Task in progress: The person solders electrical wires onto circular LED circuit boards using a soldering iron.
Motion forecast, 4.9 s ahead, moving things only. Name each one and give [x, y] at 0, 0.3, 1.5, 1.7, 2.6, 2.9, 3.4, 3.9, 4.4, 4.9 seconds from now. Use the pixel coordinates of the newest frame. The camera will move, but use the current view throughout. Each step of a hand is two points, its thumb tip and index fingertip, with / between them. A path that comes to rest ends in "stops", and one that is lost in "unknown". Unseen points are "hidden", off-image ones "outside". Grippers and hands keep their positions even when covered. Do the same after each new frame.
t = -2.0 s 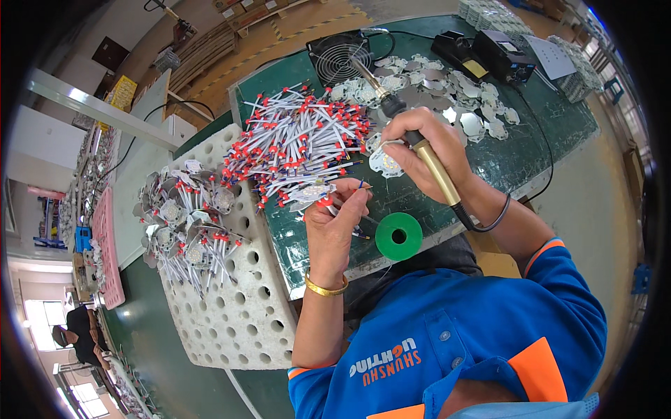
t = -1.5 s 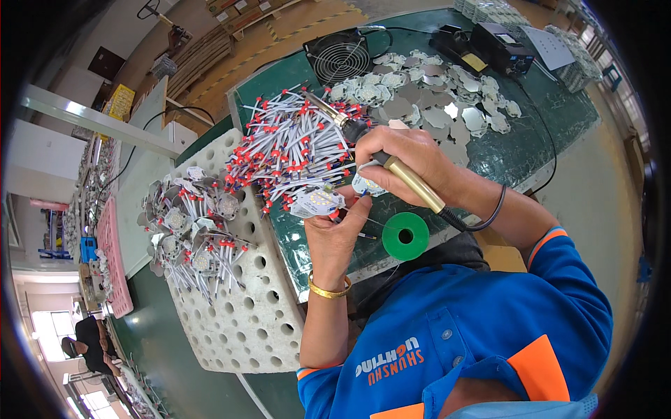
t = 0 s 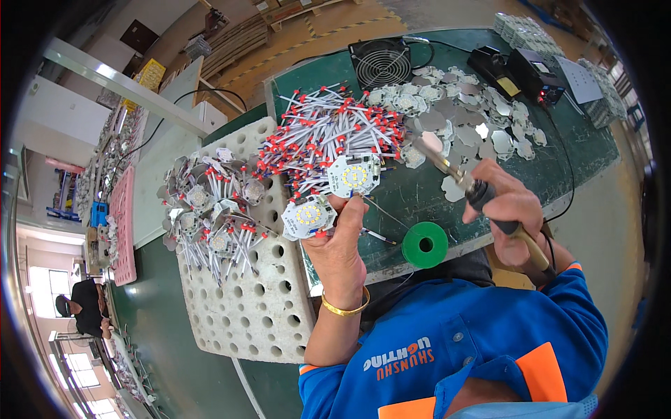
soldering iron with gold handle: [486, 199] [463, 226] [447, 229] [444, 232] [447, 150] [429, 162] [437, 177] [472, 203] [462, 226] [456, 227]
bunch of red-capped white wires with LED boards: [315, 222] [308, 222] [306, 223] [307, 222] [355, 197] [356, 199] [353, 203] [336, 209] [319, 219] [319, 220]
round white LED board: [354, 175] [349, 172] [347, 172] [347, 172] [402, 172] [407, 178] [408, 183] [394, 188] [388, 191] [388, 192]
left hand: [351, 201]/[350, 200] [346, 197]/[345, 197] [345, 199]/[343, 197] [344, 198]/[342, 196] [393, 196]/[392, 192] [392, 195]/[392, 184] [389, 196]/[391, 184] [376, 199]/[371, 187] [365, 207]/[358, 192] [366, 209]/[358, 195]
right hand: [514, 272]/[473, 211] [487, 278]/[457, 230] [442, 249]/[437, 238] [438, 246]/[431, 246] [430, 174]/[432, 156] [418, 180]/[421, 164] [416, 189]/[430, 180] [462, 222]/[462, 198] [461, 243]/[458, 236] [456, 241]/[451, 238]

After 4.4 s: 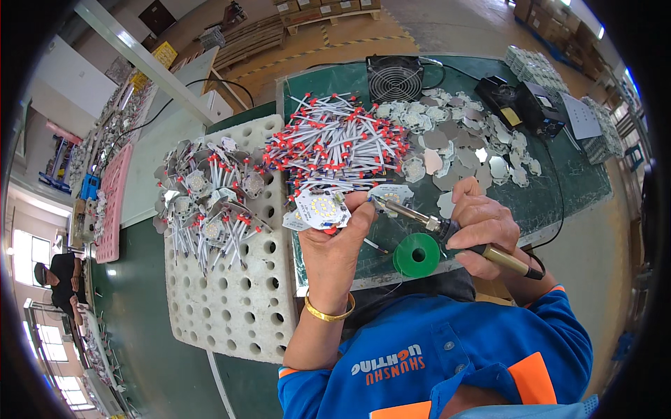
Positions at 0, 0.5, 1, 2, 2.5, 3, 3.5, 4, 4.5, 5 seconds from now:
soldering iron with gold handle: [459, 235] [453, 236] [460, 215] [440, 187] [424, 176] [435, 183] [448, 181] [437, 174] [433, 176] [417, 199]
bunch of red-capped white wires with LED boards: [322, 215] [322, 215] [337, 204] [372, 206] [316, 216] [319, 220] [359, 211] [372, 209] [376, 208] [379, 210]
round white LED board: [391, 196] [392, 197] [397, 202] [414, 213] hidden hidden hidden hidden hidden hidden
round white LED board: hidden hidden hidden hidden [414, 173] [424, 189] [429, 198] [404, 179] [398, 183] [396, 202]
left hand: [368, 208]/[362, 194] [369, 210]/[363, 196] [373, 208]/[379, 200] [395, 210]/[401, 215] [344, 221]/[327, 224] [336, 228]/[324, 220] [356, 217]/[361, 206] [383, 210]/[386, 208] [392, 209]/[390, 207] [392, 211]/[396, 210]
right hand: [456, 251]/[456, 243] [451, 250]/[448, 245] [447, 224]/[447, 220] [425, 194]/[429, 184] [420, 185]/[417, 165] [427, 195]/[428, 180] [428, 198]/[439, 177] [413, 186]/[425, 166] [409, 191]/[422, 171] [400, 225]/[409, 209]

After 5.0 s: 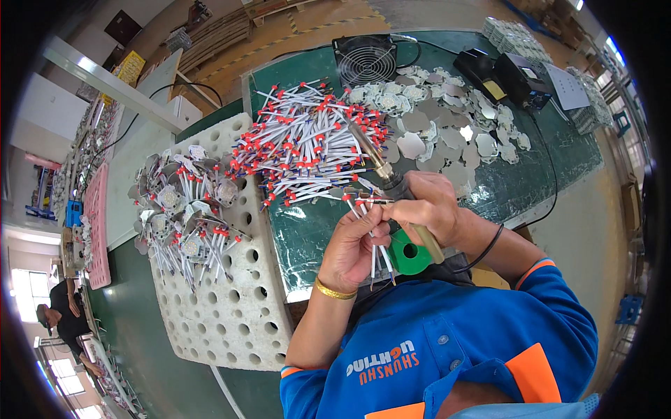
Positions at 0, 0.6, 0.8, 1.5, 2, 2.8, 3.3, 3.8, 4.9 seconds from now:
soldering iron with gold handle: [401, 195] [423, 168] [423, 167] [422, 160] [413, 184] [409, 166] [406, 171] [467, 214] [445, 236]
bunch of red-capped white wires with LED boards: [361, 207] [344, 201] [342, 201] [334, 203] [333, 206] [323, 198] [325, 202] [298, 220] [299, 220]
round white LED board: [377, 200] [379, 171] [380, 171] [381, 160] [355, 180] [369, 178] [365, 182] [333, 184] [343, 182]
left hand: [374, 207]/[379, 205] [369, 199]/[368, 192] [369, 199]/[365, 192] [375, 201]/[363, 189] [376, 204]/[369, 192] [368, 201]/[366, 200] [364, 204]/[362, 202] [336, 213]/[330, 215] [343, 212]/[339, 212]
right hand: [384, 224]/[392, 208] [391, 179]/[410, 159] [390, 180]/[410, 159] [388, 175]/[409, 154] [384, 192]/[402, 179] [383, 189]/[393, 164] [379, 197]/[390, 169] [464, 254]/[454, 215] [443, 244]/[438, 251]

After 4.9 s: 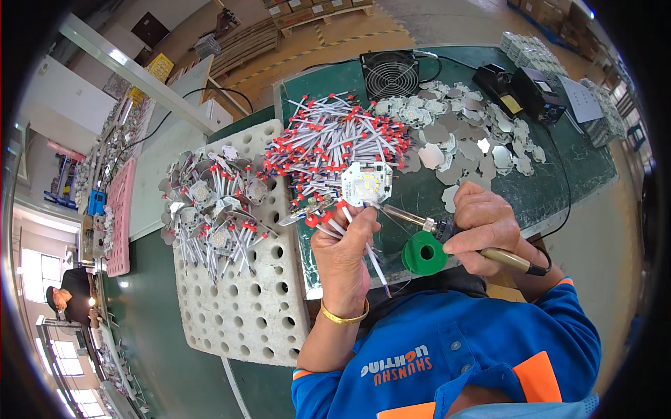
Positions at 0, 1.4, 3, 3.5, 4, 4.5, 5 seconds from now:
soldering iron with gold handle: [457, 235] [432, 186] [464, 235] [458, 232] [465, 228] [457, 229] [446, 190]
bunch of red-capped white wires with LED boards: [326, 216] [358, 206] [339, 218] [340, 215] stops
round white LED board: [367, 183] [404, 194] [396, 205] stops
left hand: [366, 211]/[362, 210] [386, 206]/[388, 196] [373, 218]/[371, 204] [370, 218]/[373, 202] [372, 220]/[375, 203] [371, 216]/[372, 202] [370, 212]/[373, 204]
right hand: [456, 244]/[450, 247] [410, 194]/[421, 183] [467, 250]/[462, 242] [460, 239]/[452, 244] [471, 239]/[463, 240] [461, 236]/[450, 242] [434, 210]/[435, 199]

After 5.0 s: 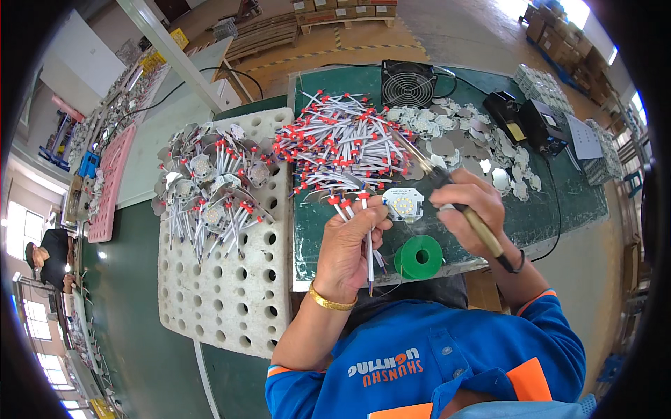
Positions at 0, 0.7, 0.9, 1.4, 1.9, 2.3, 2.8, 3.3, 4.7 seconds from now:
soldering iron with gold handle: [453, 194] [433, 194] [430, 198] [430, 194] [438, 204] [426, 205] [415, 208] [419, 219] [438, 195]
bunch of red-capped white wires with LED boards: [347, 203] [352, 205] [352, 207] [354, 207] [350, 214] [339, 214] [359, 226] [352, 229] [293, 250]
round white LED board: [403, 203] [403, 205] [401, 207] [402, 205] [409, 211] [402, 213] [388, 225] [385, 222] hidden
left hand: [375, 206]/[378, 200] [378, 208]/[384, 204] [378, 210]/[383, 208] [379, 209]/[384, 208] [384, 224]/[384, 206] [376, 220]/[375, 209] [378, 226]/[385, 227] [369, 224]/[379, 220] [309, 247]/[320, 239]
right hand: [439, 212]/[442, 200] [414, 201]/[419, 188] [413, 203]/[417, 191] [413, 202]/[418, 189] [420, 210]/[426, 202] [413, 210]/[415, 205] [397, 220]/[400, 207] [402, 224]/[408, 215] [415, 193]/[417, 188]

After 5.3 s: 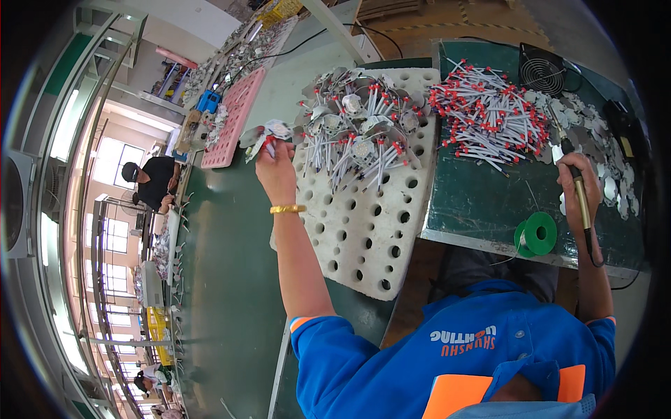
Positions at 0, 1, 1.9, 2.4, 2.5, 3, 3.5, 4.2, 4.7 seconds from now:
soldering iron with gold handle: [575, 173] [566, 174] [551, 214] [604, 177] [605, 189] [588, 199] [590, 196] [566, 156] [568, 160]
green solder wire spool: [537, 235] [537, 235] [519, 238] [530, 242] [531, 241] [536, 239] stops
round LED board with grey metal back: hidden hidden hidden hidden hidden [578, 198] [578, 199] [557, 160] [544, 164]
left hand: [286, 142]/[289, 142] [310, 155]/[300, 141] [521, 257]/[520, 224] [516, 262]/[526, 236] [518, 261]/[527, 237] [518, 253]/[528, 233] [512, 232]/[525, 214] [535, 182]/[535, 163] [534, 167]/[531, 162]
right hand: [562, 167]/[564, 162] [555, 169]/[556, 161] [539, 219]/[550, 213] [586, 176]/[597, 170] [589, 193]/[600, 183] [575, 214]/[585, 198] [575, 208]/[585, 196] [558, 168]/[565, 159] [555, 170]/[566, 164]

